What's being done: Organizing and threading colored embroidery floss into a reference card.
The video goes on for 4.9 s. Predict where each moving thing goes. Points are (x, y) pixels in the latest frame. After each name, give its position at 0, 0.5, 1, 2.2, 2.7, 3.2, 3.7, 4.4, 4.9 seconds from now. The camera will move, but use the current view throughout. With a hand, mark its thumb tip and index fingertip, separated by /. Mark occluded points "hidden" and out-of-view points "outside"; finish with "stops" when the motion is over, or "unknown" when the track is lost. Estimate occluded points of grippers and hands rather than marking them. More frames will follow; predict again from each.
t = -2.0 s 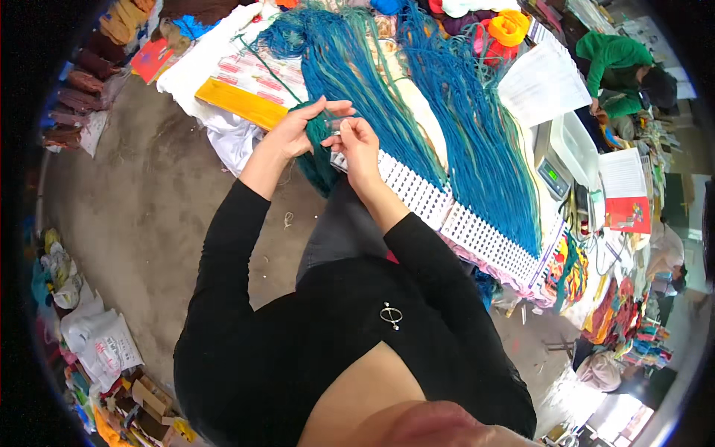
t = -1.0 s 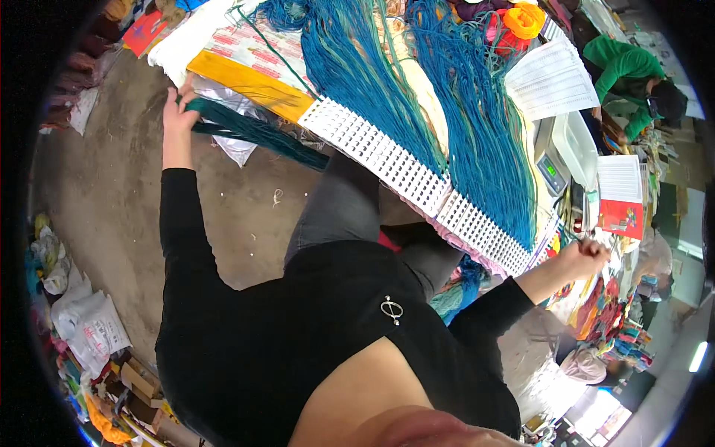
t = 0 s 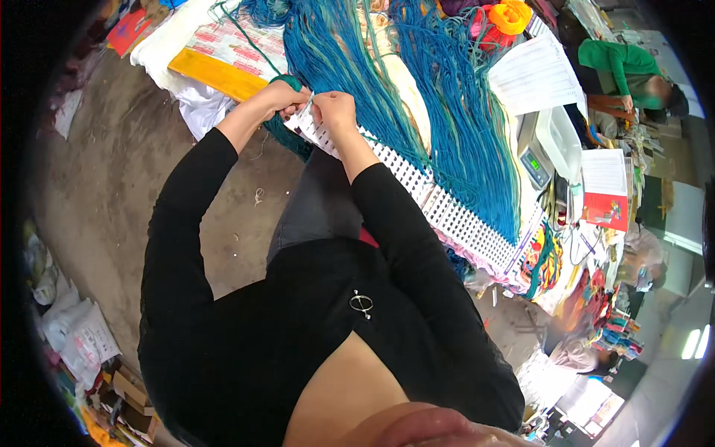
dark teal floss bundle: (284, 125) (239, 100) (231, 97) (281, 118) (227, 131) (289, 134) (305, 130) (249, 146) (254, 144)
white perforated floss card: (371, 154) (365, 150) (365, 148) (367, 158) (367, 158) (367, 158) (367, 158) (367, 158) (342, 147)
teal floss strand: (374, 142) (286, 76) (272, 66) (254, 42) (254, 42) hidden hidden hidden hidden
teal floss strand: hidden hidden hidden (305, 126) (379, 149) (346, 145) (355, 151) (406, 138) (397, 158)
left hand: (308, 98)/(302, 106) (255, 46)/(262, 48) (236, 16)/(239, 20) (293, 60)/(317, 73) (159, 85)/(173, 80) (338, 123)/(361, 146) (341, 121)/(353, 133) (195, 110)/(197, 120) (290, 89)/(299, 99)
right hand: (317, 98)/(315, 104) (312, 102)/(313, 108) (313, 99)/(308, 106) (316, 115)/(314, 122) (567, 175)/(560, 165) (356, 145)/(346, 148) (369, 148)/(361, 157) (574, 203)/(573, 211) (330, 104)/(329, 104)

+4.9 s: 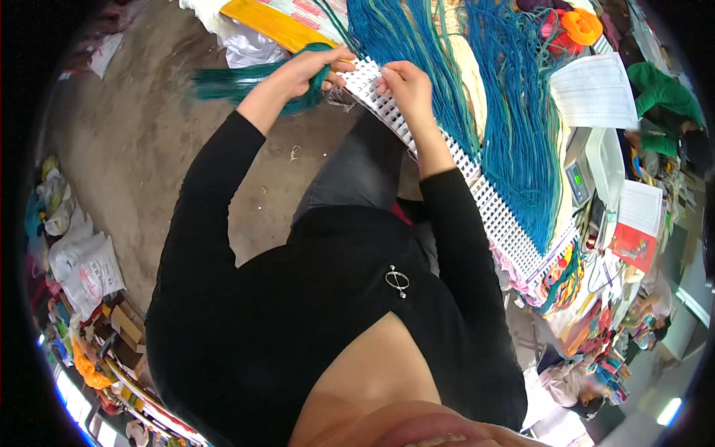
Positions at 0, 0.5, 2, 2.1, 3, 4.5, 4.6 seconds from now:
dark teal floss bundle: (299, 98) (341, 88) hidden hidden (354, 100) (253, 65) (258, 62)
white perforated floss card: (397, 114) (396, 120) (452, 156) (448, 158) (408, 120) stops
teal floss strand: (447, 139) (378, 66) hidden hidden hidden hidden hidden
left hand: (346, 48)/(354, 60) (374, 63)/(373, 69) unknown
right hand: (387, 70)/(384, 71) (381, 68)/(380, 74) (367, 69)/(364, 72) (366, 68)/(361, 64) (407, 99)/(396, 104) (474, 105)/(476, 99) (445, 92)/(444, 89)

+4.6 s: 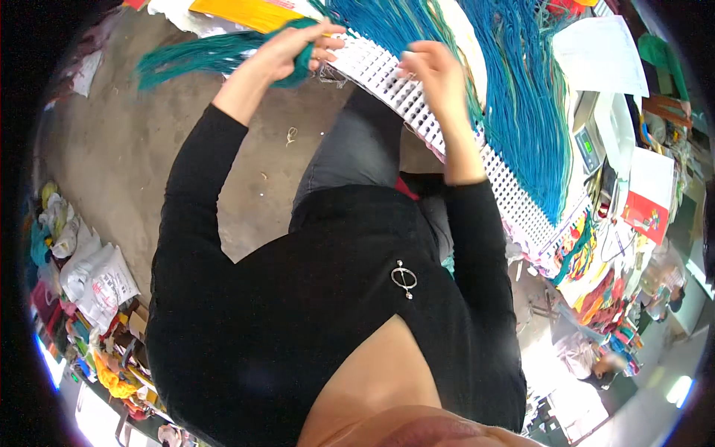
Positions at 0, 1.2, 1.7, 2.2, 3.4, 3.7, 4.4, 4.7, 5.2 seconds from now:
dark teal floss bundle: (235, 50) (296, 68) (252, 30) (325, 62) (350, 59) (350, 60) (341, 65) (282, 76) (226, 43)
white perforated floss card: (402, 89) (398, 96) (397, 96) (455, 134) stops
teal floss strand: hidden (365, 38) outside hidden hidden hidden hidden hidden hidden
teal floss strand: hidden hidden hidden hidden (384, 64) (378, 62) (375, 81) (343, 55) (408, 86)
left hand: (324, 24)/(336, 32) (351, 34)/(347, 40) outside (334, 14)/(367, 27) (354, 3)/(397, 17) (354, 1)/(396, 16) outside/(389, 17) (236, 22)/(246, 32) (316, 14)/(335, 22)
right hand: (439, 58)/(438, 55) (371, 42)/(369, 47) (371, 43)/(366, 52) (343, 44)/(339, 44) (415, 47)/(403, 54) (398, 51)/(388, 60) (399, 60)/(391, 67) (620, 179)/(616, 163) (475, 83)/(475, 76)

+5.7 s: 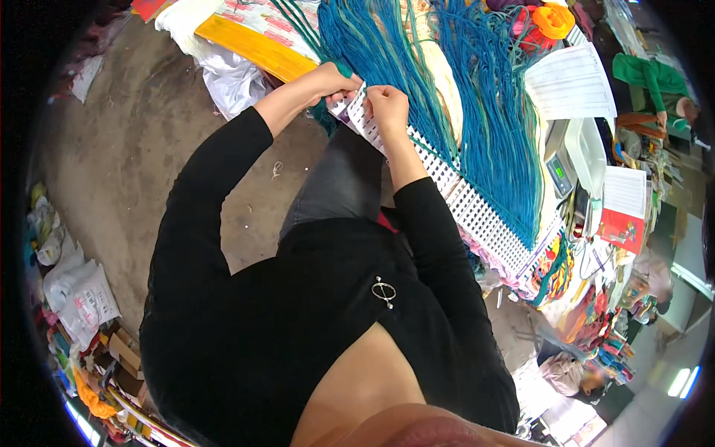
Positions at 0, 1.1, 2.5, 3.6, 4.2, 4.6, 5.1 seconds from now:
dark teal floss bundle: (323, 115) (284, 48) (339, 96) (316, 116) (314, 95) (312, 101) (270, 77)
white perforated floss card: (416, 150) (401, 139) (429, 158) (391, 145) (389, 138) (391, 140) (385, 136)
teal floss strand: (436, 154) (335, 35) hidden hidden hidden hidden hidden
teal floss strand: hidden hidden (364, 97) (431, 152) (368, 86) (370, 91) (336, 60)
left hand: (361, 83)/(360, 90) outside (353, 44)/(377, 60) (360, 88)/(358, 99) (342, 47)/(344, 54) (358, 74)/(348, 81) (304, 7)/(316, 17)
right hand: (372, 90)/(367, 96) (357, 90)/(350, 97) (380, 99)/(373, 104) (382, 97)/(377, 101) (374, 98)/(373, 103) (379, 96)/(374, 102) (383, 98)/(376, 101)

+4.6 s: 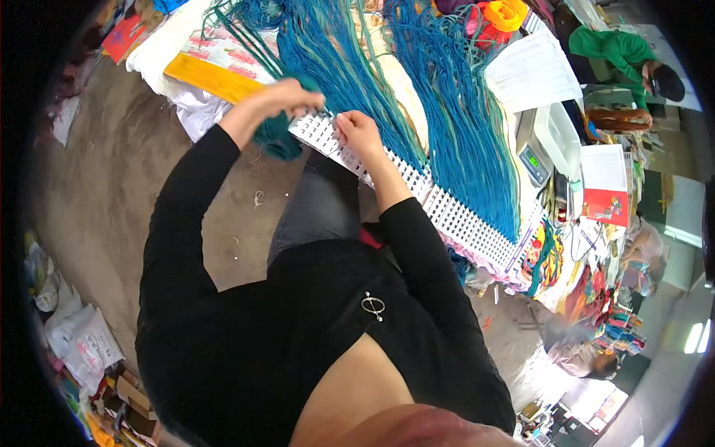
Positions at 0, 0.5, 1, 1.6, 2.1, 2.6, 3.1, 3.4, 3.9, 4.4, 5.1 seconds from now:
dark teal floss bundle: (276, 132) (233, 114) (310, 130) (302, 138) (226, 149) (284, 150) (292, 149) (265, 124) (235, 92) (306, 138) (268, 149)
white perforated floss card: (357, 158) (350, 154) (391, 174) (391, 174) (391, 174) (362, 165) (360, 167) (352, 156) (353, 157) (383, 168) (383, 168)
teal floss strand: (330, 113) (292, 88) hidden hidden hidden hidden hidden hidden hidden hidden hidden
teal floss strand: hidden hidden (330, 126) (329, 142) (372, 157) (404, 169) (403, 170) (322, 95) (289, 74) hidden hidden
teal floss strand: hidden hidden hidden hidden hidden hidden hidden hidden hidden (319, 133) (342, 122)
left hand: (316, 99)/(308, 106) (255, 41)/(269, 48) (315, 84)/(343, 93) (312, 79)/(337, 85) (150, 111)/(165, 96) (323, 114)/(327, 125) (331, 118)/(328, 125) (303, 67)/(308, 74) (237, 15)/(246, 15) (317, 97)/(342, 108) (252, 83)/(264, 108)
right hand: (339, 117)/(335, 123) (342, 118)/(336, 121) (341, 114)/(334, 119) (346, 127)/(340, 132) (610, 254)/(604, 254) (346, 122)/(343, 124) (340, 120)/(339, 125) (340, 120)/(340, 124) (341, 121)/(335, 127) (321, 124)/(317, 127) (443, 135)/(439, 128)

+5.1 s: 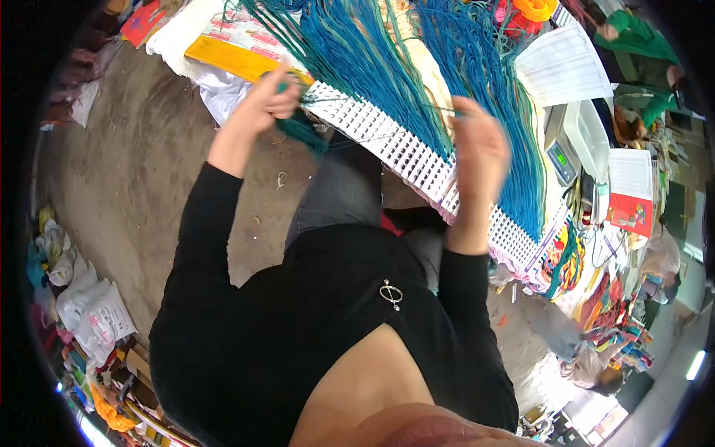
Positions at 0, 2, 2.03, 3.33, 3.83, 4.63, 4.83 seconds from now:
dark teal floss bundle: (296, 125) (272, 78) (266, 74) (352, 119) stops
white perforated floss card: (385, 136) (374, 136) (374, 137) (429, 167) stops
teal floss strand: (374, 103) (329, 63) (324, 59) hidden hidden hidden hidden
left hand: (283, 59)/(295, 84) outside/(291, 8) outside (364, 75)/(391, 89) (373, 81)/(398, 97) stops
right hand: (477, 125)/(473, 118) (375, 109)/(370, 114) (372, 109)/(368, 114) (385, 106)/(375, 113) (380, 109)/(374, 114) stops

